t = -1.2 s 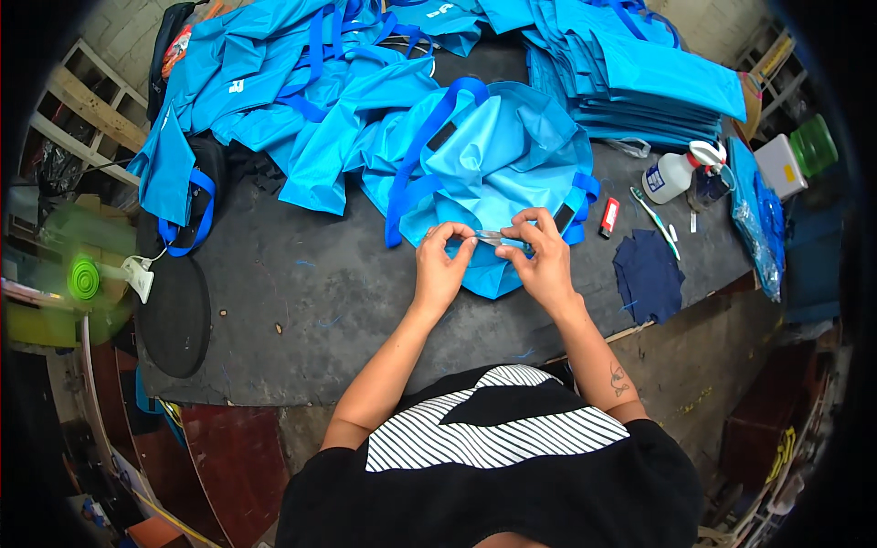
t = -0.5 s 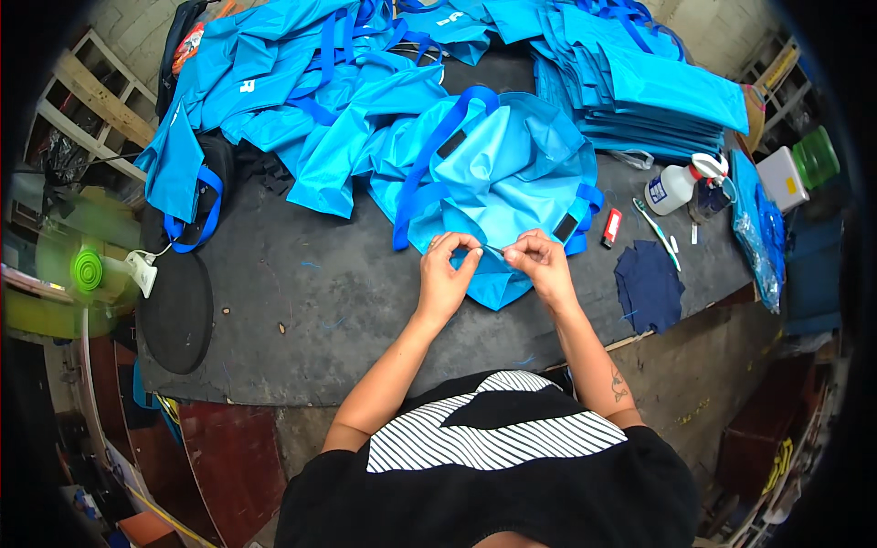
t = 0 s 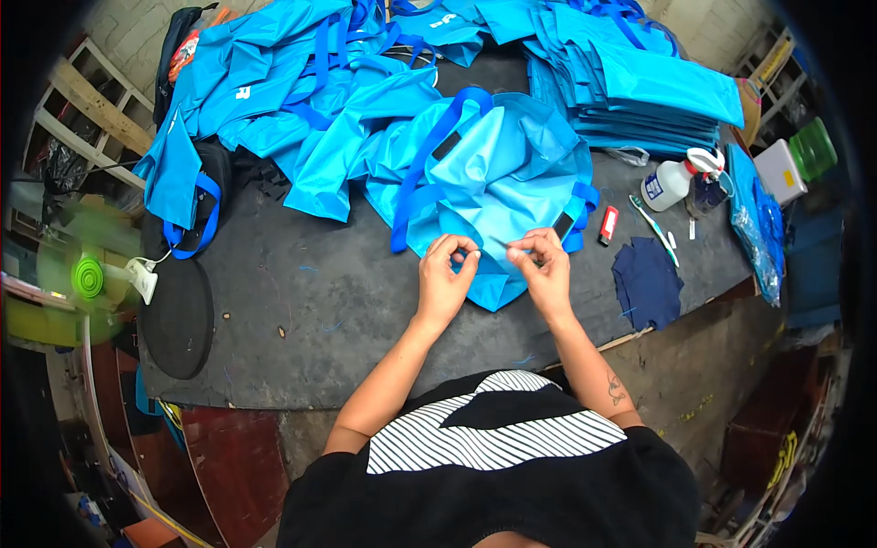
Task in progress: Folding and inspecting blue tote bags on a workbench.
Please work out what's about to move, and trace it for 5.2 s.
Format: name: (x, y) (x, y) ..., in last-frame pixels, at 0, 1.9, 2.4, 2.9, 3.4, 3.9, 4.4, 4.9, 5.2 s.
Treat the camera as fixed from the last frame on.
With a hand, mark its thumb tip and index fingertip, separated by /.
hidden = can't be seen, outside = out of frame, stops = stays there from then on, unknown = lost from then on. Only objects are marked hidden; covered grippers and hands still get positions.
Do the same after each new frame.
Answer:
blue tote bag with white logo: (488, 185) (493, 204) stops
metal thread snips: hidden (617, 247) (565, 219) (482, 182) (486, 180) (494, 184) (505, 188) (518, 185) (651, 226)
left hand: (478, 255)/(474, 249) (427, 158)/(428, 177) (426, 157)/(434, 176) (433, 152)/(441, 171) (431, 152)/(443, 172) (452, 162)/(456, 185) (444, 162)/(450, 184) (421, 171)/(435, 186) (261, 286)/(253, 281)
right hand: (510, 253)/(515, 244) (601, 258)/(621, 243) (594, 215)/(598, 192) (477, 191)/(484, 174) (483, 189)/(489, 175) (484, 188)/(491, 177) (485, 194)/(491, 180) (497, 188)/(502, 176) (630, 225)/(640, 215)

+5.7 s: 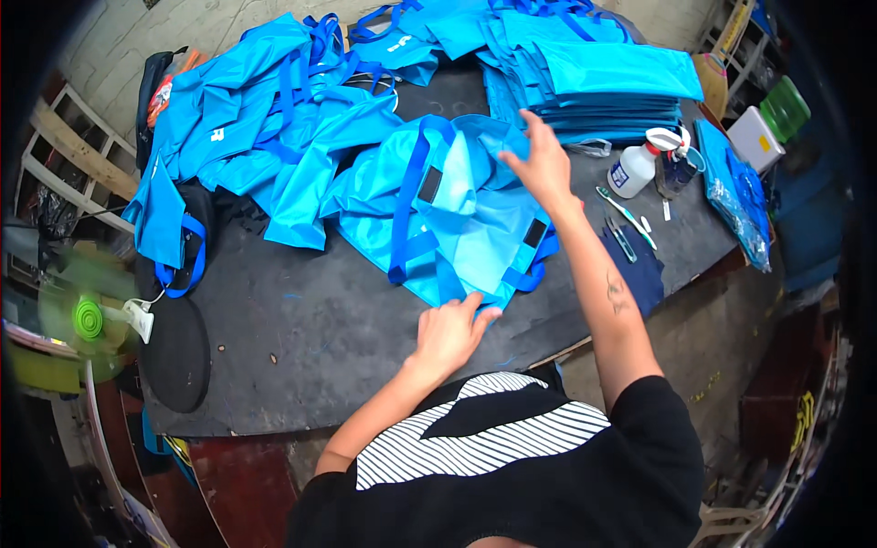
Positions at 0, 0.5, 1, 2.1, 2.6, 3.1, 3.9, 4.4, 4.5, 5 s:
blue tote bag with white logo: (452, 212) (447, 234) (442, 252) (447, 258) (445, 256) (426, 246) (375, 98) (342, 11) (396, 135) (414, 199)
left hand: (485, 313)/(472, 293) (381, 351)/(389, 343) (382, 377)/(384, 360) (407, 373)/(398, 364) (324, 239)/(314, 225) (297, 211)/(288, 180) (157, 95)/(163, 74) (147, 154)/(133, 160) (252, 224)/(225, 196) (331, 276)/(318, 261)
right hand: (509, 150)/(527, 119) (595, 203)/(595, 197) (593, 238)/(592, 220) (584, 266)/(578, 240) (487, 190)/(487, 174) (465, 132)/(471, 135) outside (630, 15)/outside (576, 121)/(575, 98) (537, 213)/(533, 180)

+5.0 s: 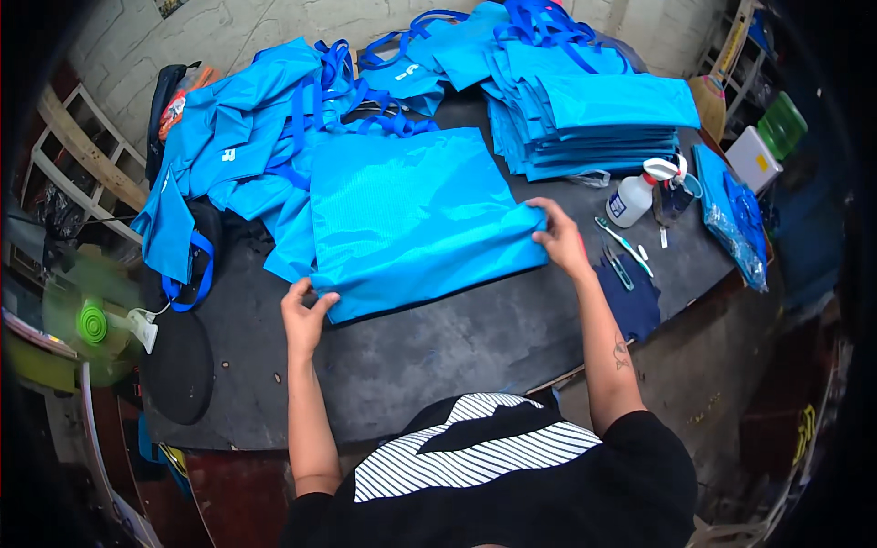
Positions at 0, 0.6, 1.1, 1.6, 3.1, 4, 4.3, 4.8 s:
blue tote bag with white logo: (418, 226) (447, 253) (453, 278) (447, 283) (462, 290) (466, 279) (465, 280) (469, 292)
left hand: (335, 299)/(323, 284) (321, 312)/(347, 321) (366, 377)/(359, 361) (354, 360)/(356, 360) (457, 376)/(453, 340) stops
right hand: (537, 242)/(533, 209) (576, 261)/(586, 233) (586, 313)/(587, 283) (582, 287)/(582, 276) (435, 192)/(433, 170) (477, 85)/(486, 86) (490, 92)/(478, 81) (428, 114)/(433, 105)

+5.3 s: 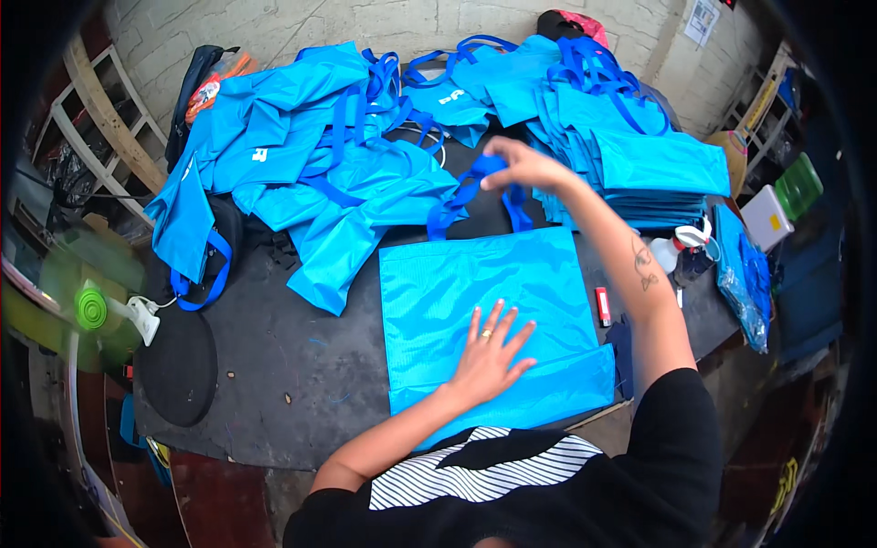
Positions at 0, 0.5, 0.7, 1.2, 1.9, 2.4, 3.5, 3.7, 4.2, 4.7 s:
right hand: (490, 190)/(486, 166) (509, 121)/(518, 120) (521, 126)/(518, 116) (497, 107)/(514, 111) (499, 113)/(508, 111) (503, 112)/(509, 102) (492, 115)/(514, 117) (478, 75)/(491, 80) (500, 155)/(499, 125) (589, 385)/(609, 378)

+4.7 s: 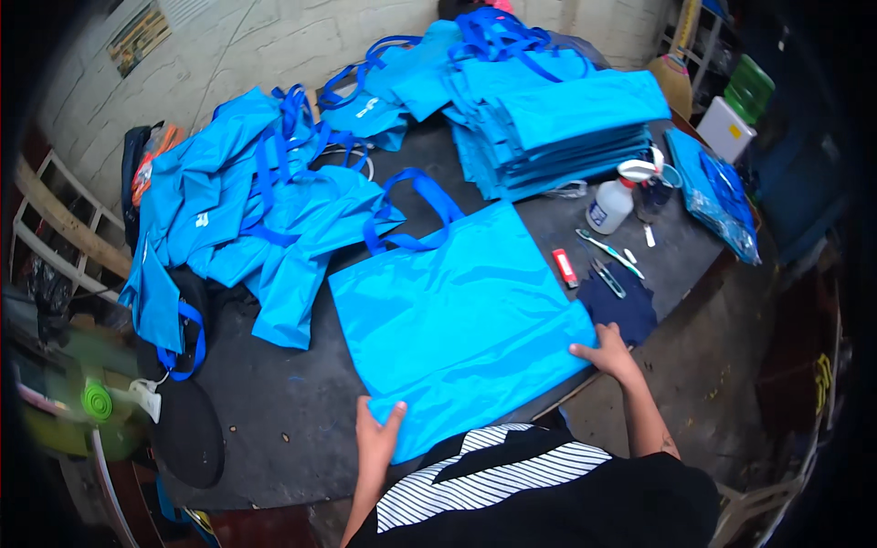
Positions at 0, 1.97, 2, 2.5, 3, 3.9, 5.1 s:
blue tote bag with white logo: (459, 322) (566, 94) stops
blue tote bag with white logo: (308, 233) (308, 233) (319, 230) (394, 282) (434, 328) (439, 353) (413, 315)
red lighter: (565, 267) (565, 267) (565, 267) (566, 286) (561, 284) (565, 291) (565, 291)
left hand: (401, 406)/(380, 401) (306, 182)/(305, 176) (300, 189)/(297, 183) (467, 358)/(463, 337) (323, 328)/(290, 311) (428, 319)/(421, 302) (196, 354)/(202, 321)
right hand: (572, 349)/(594, 335) (557, 286)/(558, 265) (554, 290)/(556, 268) (560, 289)/(566, 271) (563, 275)/(564, 270) (422, 281)/(420, 270) (598, 193)/(596, 202)

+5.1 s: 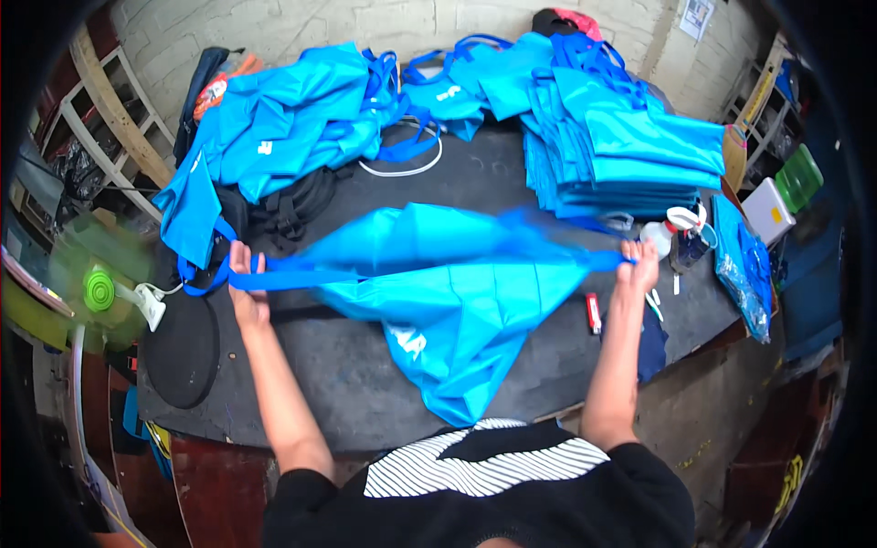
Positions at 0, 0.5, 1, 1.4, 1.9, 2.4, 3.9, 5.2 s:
blue tote bag with white logo: (445, 295) (437, 301) (433, 311) (432, 306) (461, 306) stops
metal thread snips: (629, 308) (629, 308) (629, 308) (629, 308) (629, 308) (629, 308) (490, 230) (480, 237)
left hand: (223, 273)/(237, 245) (227, 309)/(223, 317) (426, 312)/(416, 307) (407, 343)/(397, 332) (383, 329)/(381, 275) (402, 214)/(402, 227) (454, 234)/(437, 224) (461, 244)/(449, 229)
right hand: (640, 229)/(637, 237) (581, 270)/(605, 233) (455, 277)/(450, 250) (474, 286)/(464, 272) (510, 202)/(512, 215) (519, 210)/(525, 209) (483, 234)/(493, 225) (473, 239)/(485, 229)

